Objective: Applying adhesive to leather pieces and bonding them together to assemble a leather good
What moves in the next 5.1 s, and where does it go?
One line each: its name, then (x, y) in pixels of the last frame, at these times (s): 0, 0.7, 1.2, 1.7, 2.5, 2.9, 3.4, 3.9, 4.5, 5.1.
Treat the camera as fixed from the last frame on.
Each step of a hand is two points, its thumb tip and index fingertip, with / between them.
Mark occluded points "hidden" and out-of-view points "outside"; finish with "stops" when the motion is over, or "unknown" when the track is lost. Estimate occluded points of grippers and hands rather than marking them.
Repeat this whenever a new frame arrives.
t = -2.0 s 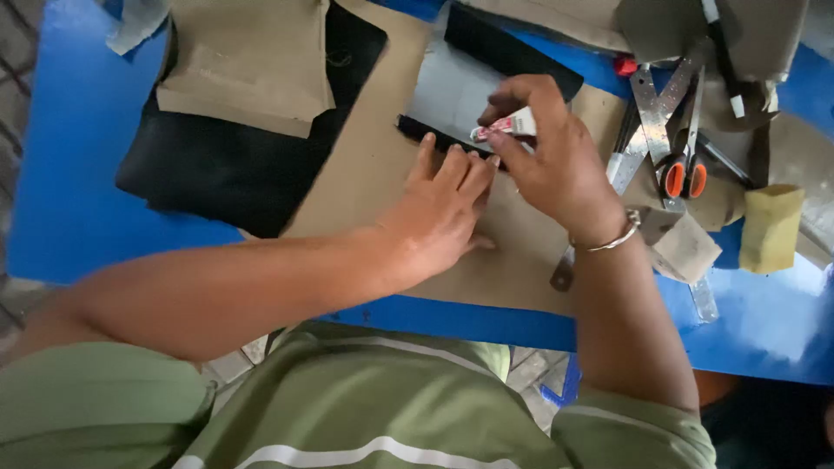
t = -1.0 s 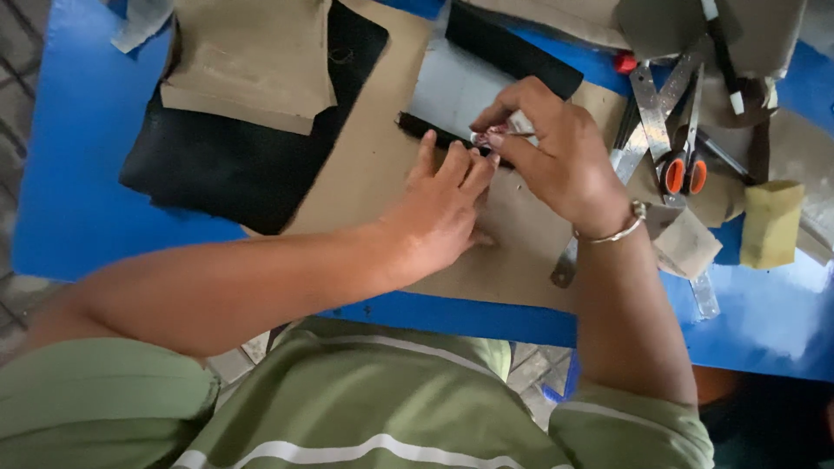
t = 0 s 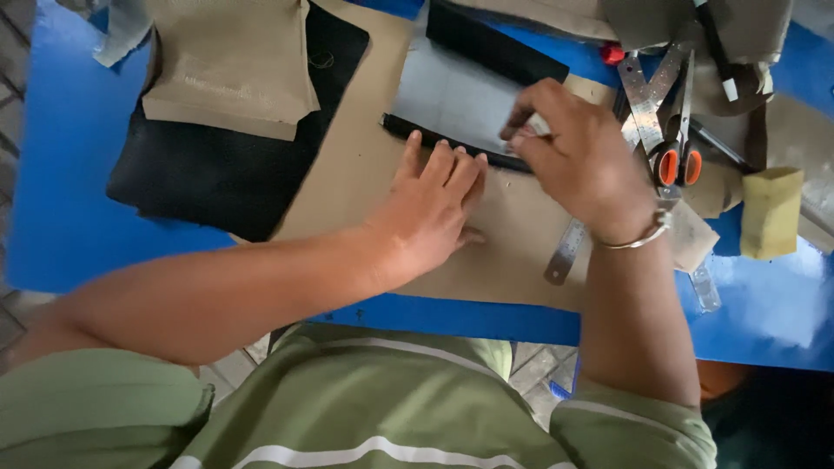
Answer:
small white and red glue tube: (529, 130) (455, 117) (443, 117) (511, 131) (558, 137) (493, 134) (452, 126) (535, 124) (527, 145) (514, 156)
left hand: (477, 238)/(481, 157) (478, 241)/(479, 164) (479, 240)/(481, 165) (479, 239)/(481, 159) (478, 238)/(481, 157) (479, 239)/(479, 160) (475, 238)/(483, 172) (452, 191)/(461, 164) (438, 150)/(427, 146) (437, 149)/(420, 156)
right hand: (519, 132)/(515, 126) (442, 118)/(433, 108) (439, 125)/(423, 107) (498, 137)/(483, 136) (557, 148)/(546, 144) (487, 139)/(470, 131) (443, 134)/(425, 122) (528, 145)/(525, 103) (513, 172)/(522, 134) (508, 177)/(515, 154)

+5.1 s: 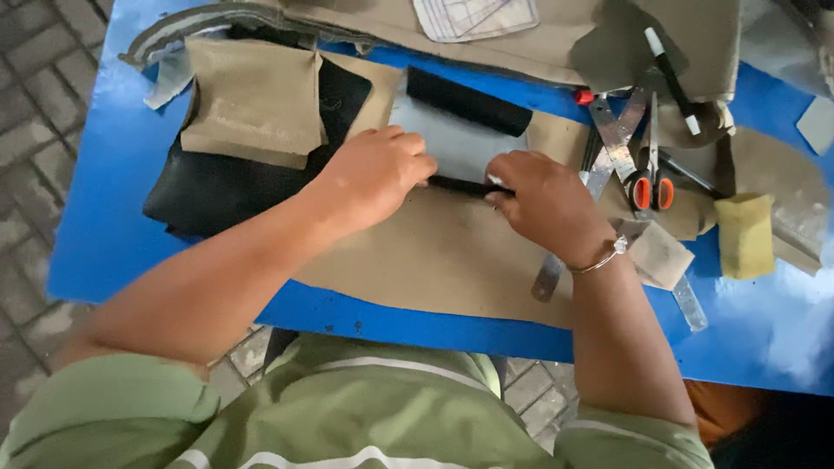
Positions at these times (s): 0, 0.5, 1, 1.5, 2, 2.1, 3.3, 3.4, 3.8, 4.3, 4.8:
small white and red glue tube: (495, 181) (492, 181) (533, 152) (493, 161) (419, 145) (427, 145) (470, 145) (467, 144) (472, 146) (486, 146) (485, 143)
left hand: (428, 177)/(412, 182) (446, 237)/(441, 197) (462, 260)/(462, 194) (460, 266)/(461, 194) (447, 260)/(447, 208) (446, 264)/(448, 208) (453, 266)/(460, 195) stops
right hand: (491, 200)/(496, 180) (494, 198)/(502, 188) (519, 137)/(510, 146) (473, 158)/(479, 152) (397, 146)/(404, 142) (410, 145)/(416, 142) (452, 146)/(459, 141) (447, 144)/(454, 142) (452, 146)/(460, 141) (465, 143)/(476, 143) (462, 140)/(477, 152)

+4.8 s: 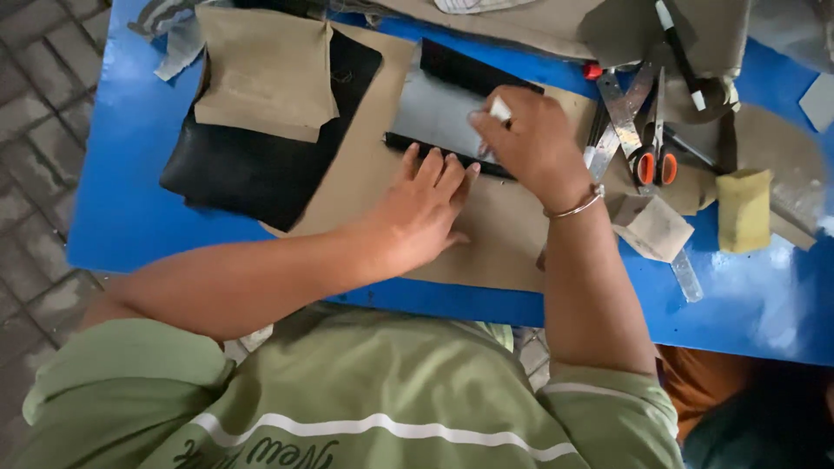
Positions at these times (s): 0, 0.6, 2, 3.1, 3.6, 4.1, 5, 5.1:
small white and red glue tube: (496, 119) (479, 123) (497, 131) (496, 140) (495, 144) (494, 149) (467, 111) (449, 113)
left hand: (463, 238)/(472, 166) (464, 239)/(469, 173) (464, 242)/(470, 171) (467, 208)/(459, 149) (451, 162)/(447, 152) (458, 201)/(462, 159) (472, 231)/(465, 154) (479, 237)/(464, 162)
right hand: (474, 115)/(488, 128) (460, 122)/(464, 117) (480, 141)/(488, 139) (495, 152)/(502, 144) (495, 160)/(496, 148) (492, 165)/(492, 151) (448, 108)/(452, 110) (433, 113)/(434, 110)

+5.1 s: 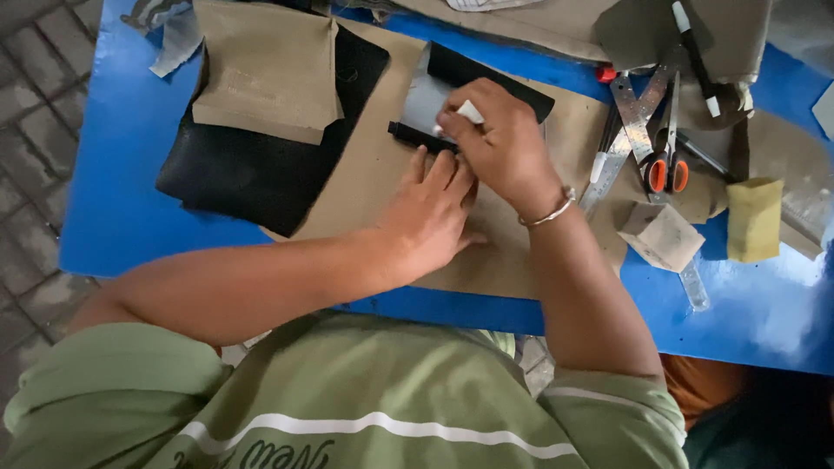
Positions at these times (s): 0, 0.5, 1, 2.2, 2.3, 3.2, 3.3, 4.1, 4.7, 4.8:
small white and red glue tube: (461, 117) (433, 117) (495, 119) (514, 129) (507, 127) (449, 117) (442, 118) (556, 107) hidden hidden
left hand: (487, 243)/(474, 167) (478, 239)/(474, 170) (476, 239)/(477, 163) (473, 239)/(476, 170) (472, 238)/(476, 170) (472, 242)/(470, 178) (473, 238)/(468, 174) (470, 218)/(481, 147) (475, 147)/(475, 142) (468, 151)/(468, 151)
right hand: (445, 117)/(445, 114) (419, 122)/(410, 114) (480, 122)/(486, 131) (499, 135)/(496, 132) (493, 133)/(487, 126) (441, 121)/(433, 111) (432, 123)/(420, 119) (541, 103)/(542, 117) (521, 154)/(526, 146) (517, 151)/(520, 145)

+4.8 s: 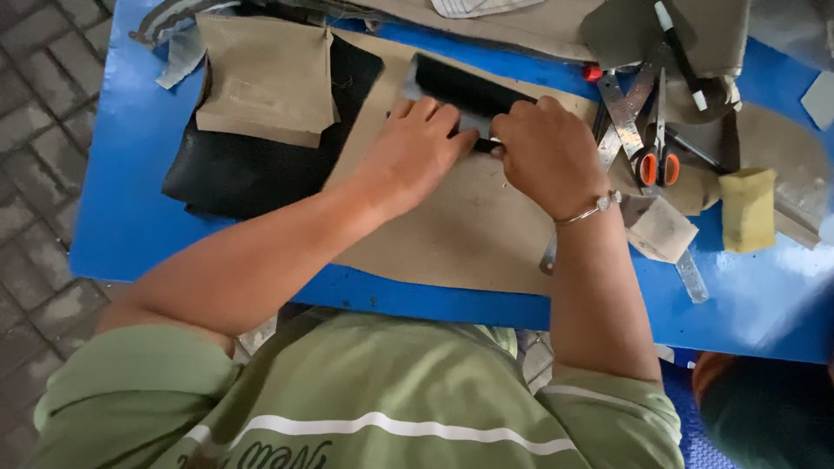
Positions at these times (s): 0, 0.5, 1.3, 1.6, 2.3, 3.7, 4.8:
small white and red glue tube: hidden hidden (519, 119) (492, 114) (503, 108) (440, 117) (490, 128)
curled black leather piece with grey backing: (469, 107) (469, 114) (460, 118) (456, 120) (461, 120) (452, 118) (452, 121)
left hand: (459, 148)/(459, 148) (443, 160)/(458, 156) (478, 220)/(476, 152) (469, 232)/(475, 158) (451, 169)/(469, 152) (472, 235)/(467, 165) (464, 235)/(470, 168)
right hand: (507, 148)/(510, 142) (507, 153)/(506, 153) (503, 133)/(514, 119) (482, 123)/(496, 120) (494, 111)/(499, 112) (436, 113)/(428, 112) (478, 127)/(480, 123)

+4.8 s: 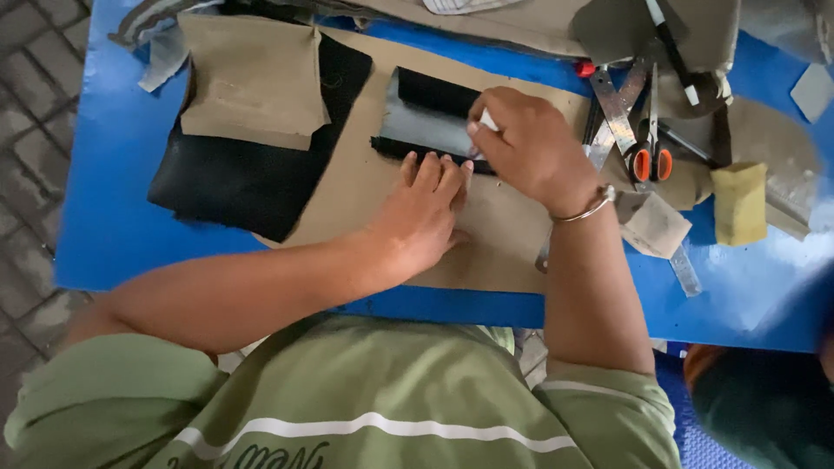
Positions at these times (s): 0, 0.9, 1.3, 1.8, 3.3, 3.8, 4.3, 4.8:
small white and red glue tube: (485, 128) (437, 117) (512, 93) (504, 107) (430, 112) (422, 115) (495, 125) (519, 125)
left hand: (460, 236)/(465, 168) (465, 237)/(463, 169) (471, 227)/(471, 152) (453, 152)/(464, 137) (442, 196)/(458, 173) (440, 199)/(455, 166) (439, 193)/(459, 161) (450, 200)/(459, 166)
right hand: (473, 127)/(475, 123) (431, 114)/(425, 112) (508, 82)/(506, 86) (501, 103)/(497, 109) (424, 109)/(417, 104) (421, 113)/(413, 109) (489, 119)/(492, 132) (516, 119)/(513, 120)

